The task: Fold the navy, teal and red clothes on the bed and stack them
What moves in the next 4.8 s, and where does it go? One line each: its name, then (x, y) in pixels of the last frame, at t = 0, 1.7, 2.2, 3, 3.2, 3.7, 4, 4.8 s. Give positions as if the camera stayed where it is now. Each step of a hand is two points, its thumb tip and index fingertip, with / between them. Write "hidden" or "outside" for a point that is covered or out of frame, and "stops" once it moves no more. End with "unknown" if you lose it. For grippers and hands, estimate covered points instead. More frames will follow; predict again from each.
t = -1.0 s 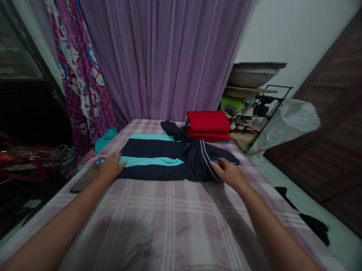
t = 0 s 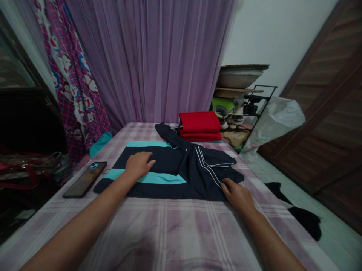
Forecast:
left hand: (153, 161)/(151, 155) (158, 135)/(153, 133) (165, 186)/(168, 181) (165, 188)/(163, 173) (152, 183)/(150, 171) (134, 181)/(133, 170) (133, 172)/(133, 170) (173, 144)/(175, 147)
right hand: (221, 184)/(221, 183) (222, 182)/(222, 179) (222, 181)/(221, 178) (185, 180)/(183, 171) (191, 181)/(189, 171) (202, 181)/(199, 173) (208, 182)/(206, 174) (214, 183)/(212, 179)

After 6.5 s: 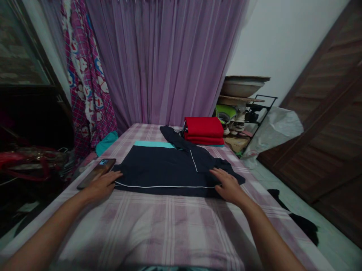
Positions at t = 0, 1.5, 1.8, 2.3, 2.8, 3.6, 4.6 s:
right hand: (215, 185)/(207, 172) (228, 189)/(217, 184) (236, 191)/(224, 186) (199, 178)/(192, 170) (179, 183)/(178, 172) (173, 175)/(172, 166) (183, 179)/(182, 172)

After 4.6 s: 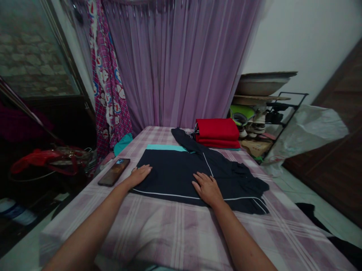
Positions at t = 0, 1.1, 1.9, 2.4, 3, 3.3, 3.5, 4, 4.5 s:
black smartphone: (114, 172) (117, 162) (115, 165) (118, 166) (117, 169) (115, 171) stops
left hand: (148, 170)/(150, 167) (115, 155)/(121, 158) (110, 159)/(123, 160) (121, 166)/(118, 161) (122, 171)/(114, 167) (122, 173)/(115, 167) (123, 170)/(115, 164) (158, 183)/(158, 173) (157, 181)/(156, 171)
right hand: (193, 182)/(192, 174) (194, 181)/(192, 175) (194, 182)/(192, 175) (194, 182)/(192, 175) (194, 182)/(192, 175) (194, 182)/(193, 175) (194, 182)/(193, 175) (193, 182)/(193, 174) (215, 189)/(213, 179)

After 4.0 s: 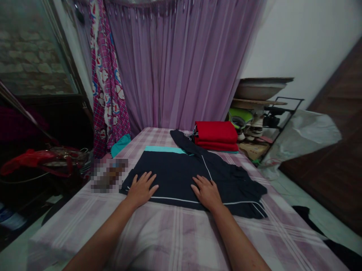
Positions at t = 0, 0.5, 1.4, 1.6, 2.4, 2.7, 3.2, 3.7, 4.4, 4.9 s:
left hand: (157, 186)/(156, 176) (155, 184)/(154, 174) (160, 180)/(157, 174) (167, 178)/(167, 170) (164, 181)/(165, 172) (165, 181)/(166, 173) (195, 191)/(205, 190) (214, 197)/(236, 200) (227, 195)/(240, 198) (178, 177)/(179, 172)
right hand: (192, 185)/(192, 177) (214, 193)/(212, 183) (189, 186)/(189, 176) (177, 182)/(176, 172) (192, 159)/(192, 160) stops

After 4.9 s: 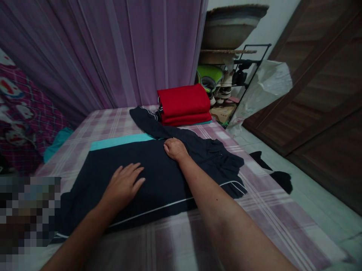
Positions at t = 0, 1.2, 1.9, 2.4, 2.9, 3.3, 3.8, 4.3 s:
left hand: (144, 180)/(145, 170) (124, 197)/(125, 180) (91, 194)/(91, 180) (82, 199)/(79, 188) (83, 191)/(83, 178) (106, 195)/(103, 181) (111, 198)/(105, 180) (111, 197)/(107, 180)
right hand: (164, 146)/(164, 146) (200, 177)/(196, 166) (196, 172)/(197, 171) (198, 178)/(199, 178) (199, 176)/(201, 173) (193, 174)/(191, 166) (134, 182)/(138, 167) (197, 178)/(193, 168)

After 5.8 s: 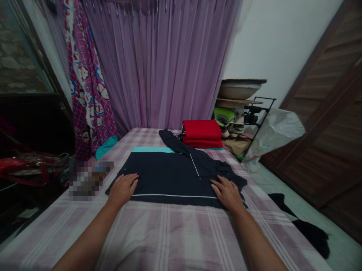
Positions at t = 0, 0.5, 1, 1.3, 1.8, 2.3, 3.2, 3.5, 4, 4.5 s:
left hand: (137, 180)/(139, 176) (137, 180)/(139, 176) (137, 180)/(139, 176) (137, 180)/(139, 176) (137, 180)/(139, 176) (139, 181)/(139, 174) (136, 162)/(136, 164) (139, 149)/(141, 147) (138, 150)/(138, 149) (126, 170)/(133, 169)
right hand: (213, 185)/(211, 181) (213, 185)/(213, 182) (213, 185)/(214, 184) (213, 185)/(213, 184) (213, 185)/(213, 184) (187, 171)/(186, 160) (190, 154)/(190, 154) (184, 147)/(185, 146) (188, 145)/(187, 145) (198, 171)/(195, 170)

